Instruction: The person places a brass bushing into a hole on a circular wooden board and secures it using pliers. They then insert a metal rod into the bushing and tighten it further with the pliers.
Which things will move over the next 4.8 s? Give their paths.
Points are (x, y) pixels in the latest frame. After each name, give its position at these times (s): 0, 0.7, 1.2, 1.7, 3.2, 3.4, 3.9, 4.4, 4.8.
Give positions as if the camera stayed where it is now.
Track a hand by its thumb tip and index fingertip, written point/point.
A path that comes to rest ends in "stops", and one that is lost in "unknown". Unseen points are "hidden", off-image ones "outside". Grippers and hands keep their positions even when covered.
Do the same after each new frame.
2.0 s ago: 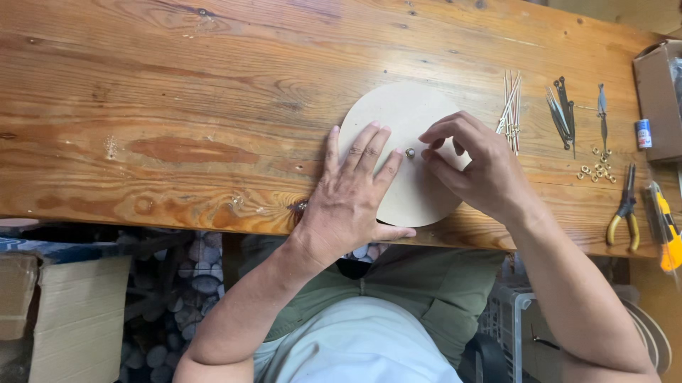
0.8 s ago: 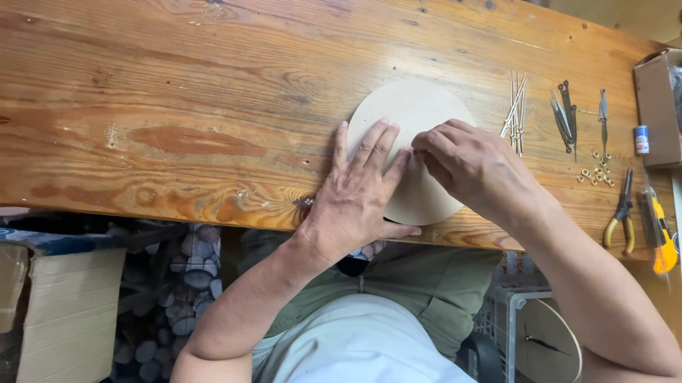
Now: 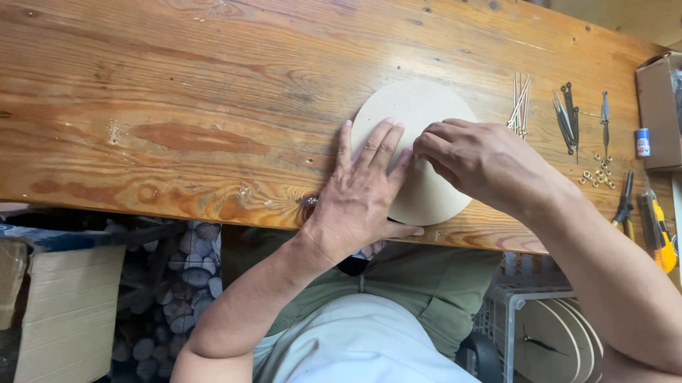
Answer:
round wooden board: (417, 152) (418, 152) (420, 152) (421, 153) (431, 145) stops
left hand: (423, 235)/(409, 149) (423, 219)/(393, 123) (372, 151)/(357, 112) (383, 181)/(355, 137) (392, 153)/(367, 112) (396, 165)/(365, 132) (396, 169)/(366, 130) stops
right hand: (427, 161)/(423, 156) (426, 154)/(430, 158) (431, 159)/(436, 158) (432, 158)/(433, 155) (440, 149)/(437, 140) (438, 149)/(437, 137) (454, 149)/(447, 134) (445, 153)/(443, 143) (439, 150)/(441, 145)

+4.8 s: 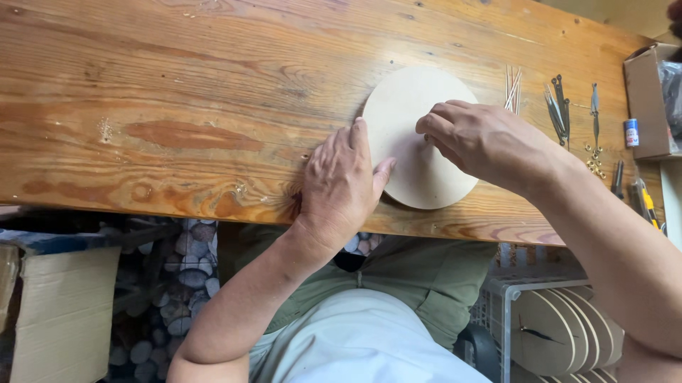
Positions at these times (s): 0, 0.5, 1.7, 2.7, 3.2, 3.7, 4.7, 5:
right hand: (433, 142)/(436, 137) (439, 136)/(437, 125) (437, 137)/(443, 138) (439, 139)/(435, 135) (435, 139)/(435, 139) (443, 132)/(440, 125) (443, 132)/(441, 128) (433, 140)/(440, 137)

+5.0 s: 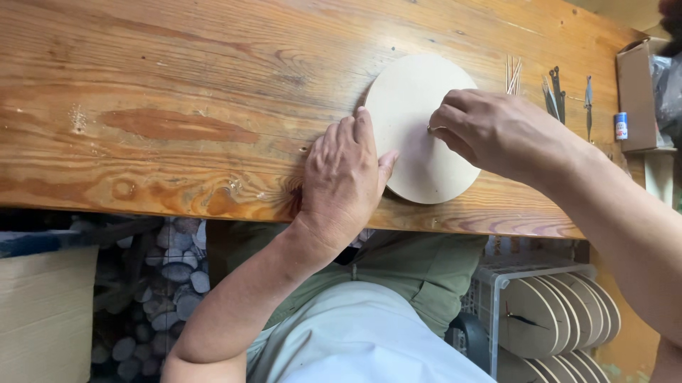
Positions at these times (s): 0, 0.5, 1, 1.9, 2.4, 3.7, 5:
yellow-handled needle-nose pliers: hidden hidden hidden (597, 165) hidden hidden (605, 190)
left hand: (394, 155)/(362, 114) (396, 156)/(361, 114) (395, 157)/(362, 115) (395, 156)/(362, 114) (394, 156)/(361, 115) (394, 156)/(361, 114) (404, 90)/(372, 74)
right hand: (437, 134)/(445, 130) (448, 133)/(444, 134) (451, 133)/(448, 136) (434, 131)/(440, 138) (442, 137)/(442, 128) (457, 118)/(449, 108) (593, 196)/(610, 210)

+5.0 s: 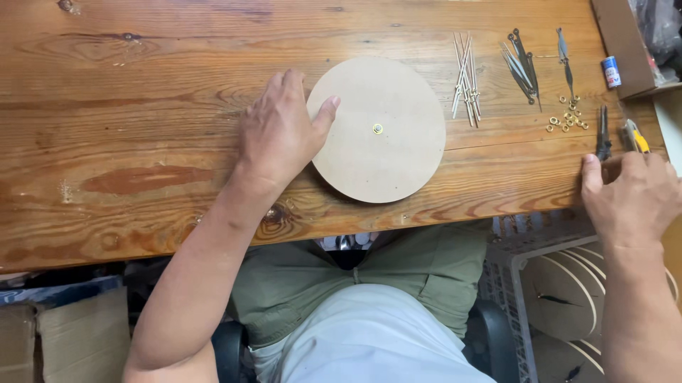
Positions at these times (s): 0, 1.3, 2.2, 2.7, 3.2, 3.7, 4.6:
yellow-handled needle-nose pliers: (603, 147) (464, 156) (422, 153) (419, 153) (418, 151) (416, 151) (412, 155)
left hand: (335, 101)/(304, 93) (337, 101)/(312, 101) (335, 104)/(312, 100) (335, 106)/(312, 99) (333, 112)/(313, 89) (331, 122)/(301, 98) (351, 211)/(316, 103)
right hand: (592, 156)/(615, 167) (463, 176)/(486, 180) (416, 165)/(444, 174) (419, 166)/(441, 174) (422, 158)/(444, 175) (421, 160)/(438, 173) (419, 160)/(439, 179)

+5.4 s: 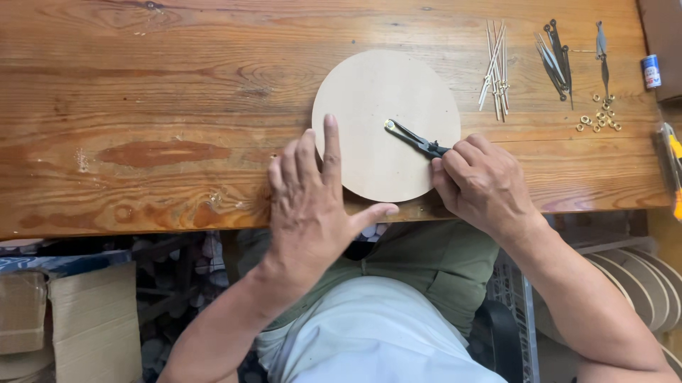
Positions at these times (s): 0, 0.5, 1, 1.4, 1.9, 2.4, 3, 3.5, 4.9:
yellow-handled needle-nose pliers: (433, 150) (430, 151) (428, 157) (423, 163) (426, 164) (439, 159) (489, 162) (483, 163) (436, 154)
small brass nut: (390, 124) (386, 125) (385, 128) (384, 130) (386, 131) (402, 122) (458, 123) (449, 126) (389, 128)
left hand: (397, 216)/(326, 119) (388, 207)/(330, 103) (405, 210)/(329, 133) (412, 211)/(328, 138) (412, 211)/(328, 138) (412, 210)/(327, 138) (424, 220)/(395, 149) (416, 212)/(401, 140) (411, 210)/(396, 142)
right hand: (438, 158)/(459, 176) (436, 158)/(456, 177) (434, 164)/(454, 184) (428, 172)/(445, 194) (428, 172)/(445, 195) (444, 169)/(460, 192) (496, 169)/(508, 195) (489, 172)/(502, 194) (443, 162)/(462, 180)

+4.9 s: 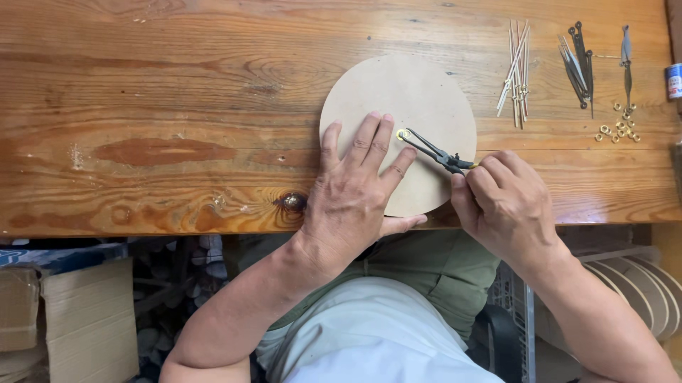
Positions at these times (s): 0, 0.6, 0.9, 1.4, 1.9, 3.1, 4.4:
yellow-handled needle-nose pliers: (453, 164) (451, 161) (451, 157) (449, 157) (451, 157) (565, 142) (573, 146)
left hand: (423, 220)/(410, 148) (420, 223)/(412, 150) (419, 228)/(410, 149) (418, 228)/(392, 132) (419, 225)/(397, 131) stops
right hand: (460, 172)/(480, 193) (458, 167)/(479, 191) (458, 166)/(482, 185) (455, 165)/(476, 182) (456, 168)/(475, 180) (566, 152)/(582, 178) (412, 137)/(422, 139)

